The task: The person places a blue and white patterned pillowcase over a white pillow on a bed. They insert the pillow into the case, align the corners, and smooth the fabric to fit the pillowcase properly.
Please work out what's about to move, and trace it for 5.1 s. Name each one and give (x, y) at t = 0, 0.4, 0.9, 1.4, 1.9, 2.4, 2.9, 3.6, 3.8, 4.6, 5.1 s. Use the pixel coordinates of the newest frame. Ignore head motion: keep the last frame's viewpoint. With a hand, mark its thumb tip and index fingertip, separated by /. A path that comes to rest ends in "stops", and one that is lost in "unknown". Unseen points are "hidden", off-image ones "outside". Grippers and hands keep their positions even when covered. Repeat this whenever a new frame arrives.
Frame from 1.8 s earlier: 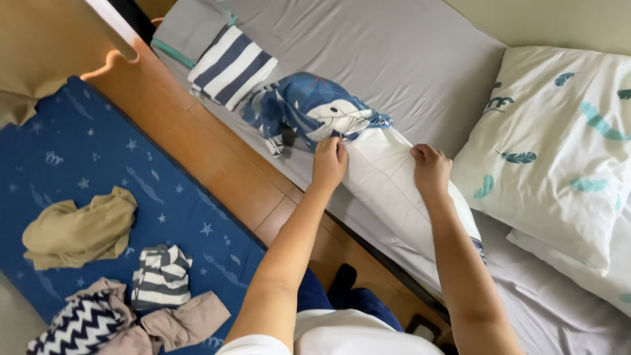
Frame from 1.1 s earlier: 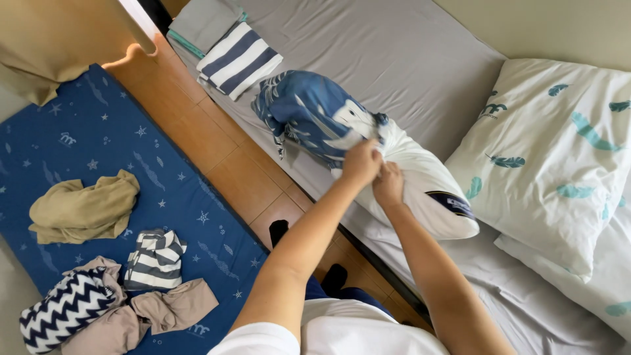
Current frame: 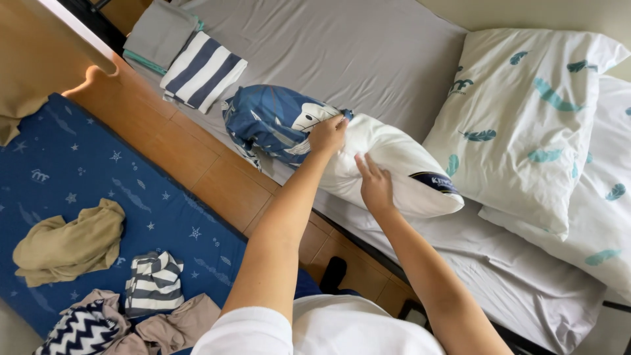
blue leaf-patterned pillowcase: (278, 121) (275, 120) (243, 97) (237, 121) (237, 116) (234, 113) (230, 110) (235, 113) (237, 108) (237, 93) (263, 113)
plain white pillow: (386, 166) (389, 162) (350, 164) (343, 137) (333, 131) (334, 130) (331, 127) (330, 137) (327, 131) (331, 159) (360, 168)
left hand: (346, 120)/(345, 119) (350, 140)/(350, 128) (277, 135)/(266, 123) (295, 124)/(296, 117) (277, 154)/(270, 146) (271, 140)/(268, 139) (294, 148)/(289, 135) (265, 174)/(261, 171) (268, 159)/(267, 156) (280, 122)/(278, 120) (331, 150)/(333, 145)
right hand: (366, 176)/(357, 155) (362, 163)/(356, 160) (338, 122)/(337, 114) (329, 108)/(331, 102) (299, 181)/(312, 149) (315, 145)/(316, 141) (310, 137)/(309, 136) (301, 198)/(299, 169) (311, 167)/(305, 149) (318, 145)/(312, 130) (326, 153)/(327, 150)

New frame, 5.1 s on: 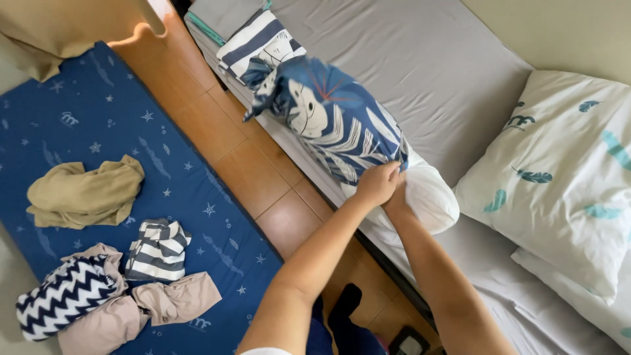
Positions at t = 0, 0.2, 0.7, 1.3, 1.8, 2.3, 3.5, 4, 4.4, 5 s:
blue leaf-patterned pillowcase: (335, 118) (324, 117) (323, 126) (331, 126) (342, 113) (349, 106) (355, 93) (352, 104) (357, 105) (350, 104)
plain white pillow: (419, 192) (429, 197) (430, 195) (432, 187) (440, 178) (442, 171) (418, 174) (430, 172) (438, 173) (426, 172)
left hand: (398, 170)/(399, 165) (396, 166)/(393, 158) (394, 166)/(388, 150) (414, 178)/(415, 164) (377, 181)/(372, 172) (387, 163)/(388, 161) (390, 138)/(401, 127) (370, 161)/(366, 150) (380, 160)/(376, 155) (385, 153)/(387, 133)
right hand: (381, 169)/(383, 165) (381, 181)/(385, 174) (400, 231)/(426, 193) (407, 201)/(411, 182) (406, 198)/(431, 178) (392, 186)/(425, 160) (433, 148)/(439, 142) (366, 204)/(397, 177) (401, 184)/(400, 180) (413, 156)/(411, 156)

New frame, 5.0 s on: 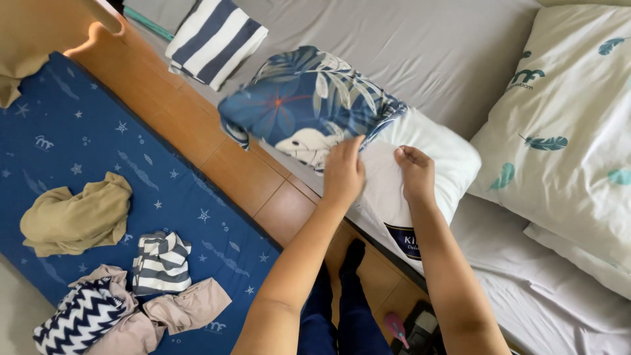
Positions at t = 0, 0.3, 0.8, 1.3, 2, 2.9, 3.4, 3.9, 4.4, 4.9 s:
blue leaf-patterned pillowcase: (311, 106) (295, 90) (312, 91) (319, 99) (326, 84) (351, 76) (315, 97) (280, 118) (284, 112) (287, 111)
plain white pillow: (414, 173) (378, 203) (403, 208) (417, 197) (438, 195) (441, 185) (401, 209) (389, 182) (394, 161) (398, 159)
left hand: (362, 158)/(360, 136) (327, 149)/(315, 139) (367, 143)/(362, 141) (390, 167)/(387, 154) (376, 174)/(369, 158) (380, 157)/(376, 150) (397, 157)/(405, 145) (346, 153)/(351, 136) (335, 157)/(331, 156) (356, 156)/(350, 161)
right hand: (398, 150)/(397, 149) (406, 153)/(401, 154) (369, 234)/(395, 198) (394, 199)/(390, 180) (418, 178)/(429, 160) (416, 192)/(417, 170) (387, 177)/(389, 158) (390, 148)/(382, 132) (343, 204)/(366, 171) (368, 184)/(364, 175)

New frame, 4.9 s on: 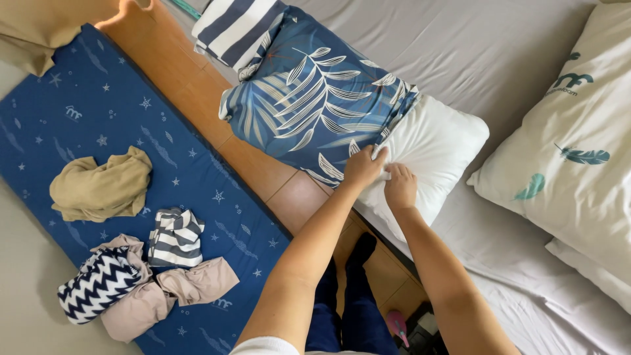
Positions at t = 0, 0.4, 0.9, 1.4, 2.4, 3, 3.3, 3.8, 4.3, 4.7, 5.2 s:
blue leaf-patterned pillowcase: (314, 99) (311, 93) (303, 102) (281, 123) (282, 95) (272, 123) (261, 148) (302, 70) (312, 80) (322, 75) (273, 136)
plain white pillow: (426, 156) (426, 152) (391, 195) (400, 204) (416, 169) (403, 178) (396, 176) (394, 184) (403, 166) (412, 165) (402, 188)
left hand: (382, 149)/(375, 154) (395, 156)/(397, 151) (331, 172)/(325, 168) (373, 162)/(380, 169) (354, 182)/(343, 169) (377, 164)/(384, 152) (367, 161)/(371, 150) (415, 135)/(413, 126) (341, 164)/(338, 151) (334, 158)/(329, 155) (370, 168)/(370, 150)
right hand: (391, 179)/(388, 170) (394, 166)/(397, 158) (393, 151)/(400, 147) (413, 150)/(413, 148) (385, 189)/(420, 163) (379, 174)/(381, 158) (366, 167)/(369, 148) (422, 126)/(424, 115) (386, 172)/(389, 155) (343, 209)/(369, 180) (393, 207)/(400, 185)

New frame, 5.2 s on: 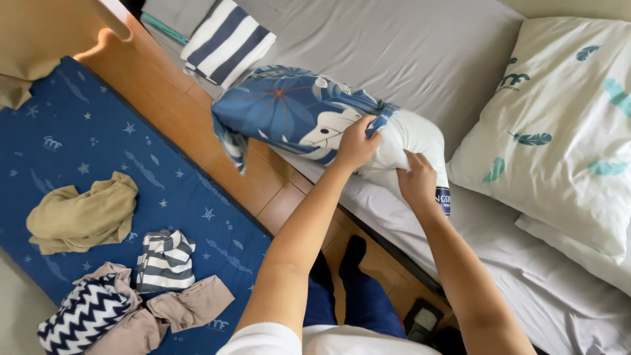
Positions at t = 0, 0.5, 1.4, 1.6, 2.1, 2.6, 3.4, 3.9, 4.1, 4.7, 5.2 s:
blue leaf-patterned pillowcase: (296, 112) (315, 103) (341, 124) (359, 126) (366, 104) (358, 89) (380, 95) (371, 98) (372, 121) (348, 95) (366, 60)
plain white pillow: (406, 150) (399, 188) (432, 209) (437, 218) (429, 205) (430, 180) (447, 188) (440, 172) (445, 177) (437, 168) (430, 146)
left hand: (379, 133)/(378, 120) (379, 143)/(373, 133) (419, 160)/(415, 157) (450, 180)/(448, 175) (442, 171)/(448, 159) (378, 162)/(375, 158) (429, 179)/(434, 168) (437, 141)/(435, 137) (449, 191)/(448, 187) (395, 174)/(384, 161) (406, 127)/(402, 121)
right hand: (400, 169)/(404, 149) (407, 176)/(424, 163) (432, 206)/(447, 184) (431, 194)/(428, 185) (432, 181)/(433, 172) (423, 212)/(431, 190) (436, 184)/(485, 164) (424, 188)/(433, 171) (441, 166)/(429, 164) (452, 162)/(467, 143) (428, 136)/(466, 117)

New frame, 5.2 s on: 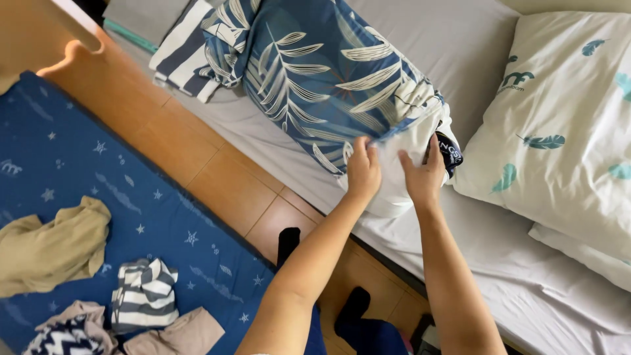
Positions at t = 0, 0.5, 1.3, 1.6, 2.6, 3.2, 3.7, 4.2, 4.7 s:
blue leaf-patterned pillowcase: (330, 79) (327, 79) (336, 80) (336, 71) (310, 183) (306, 174) (321, 172) (322, 142) (346, 139)
plain white pillow: (402, 163) (426, 143) (422, 137) (420, 159) (440, 258) (411, 259) (430, 237) (410, 215) (430, 205)
left hand: (376, 145)/(372, 139) (389, 152)/(389, 141) (359, 162)/(354, 157) (381, 142)/(381, 135) (416, 215)/(412, 207) (445, 227)/(441, 222) (408, 216)/(411, 198) (378, 186)/(374, 177) (418, 199)/(420, 186)
right hand: (399, 152)/(436, 131) (407, 147)/(422, 131) (395, 186)/(398, 163) (421, 184)/(433, 166) (415, 277)/(459, 242) (394, 233)/(398, 220) (422, 232)/(432, 210) (396, 211)/(405, 200) (422, 197)/(431, 180)

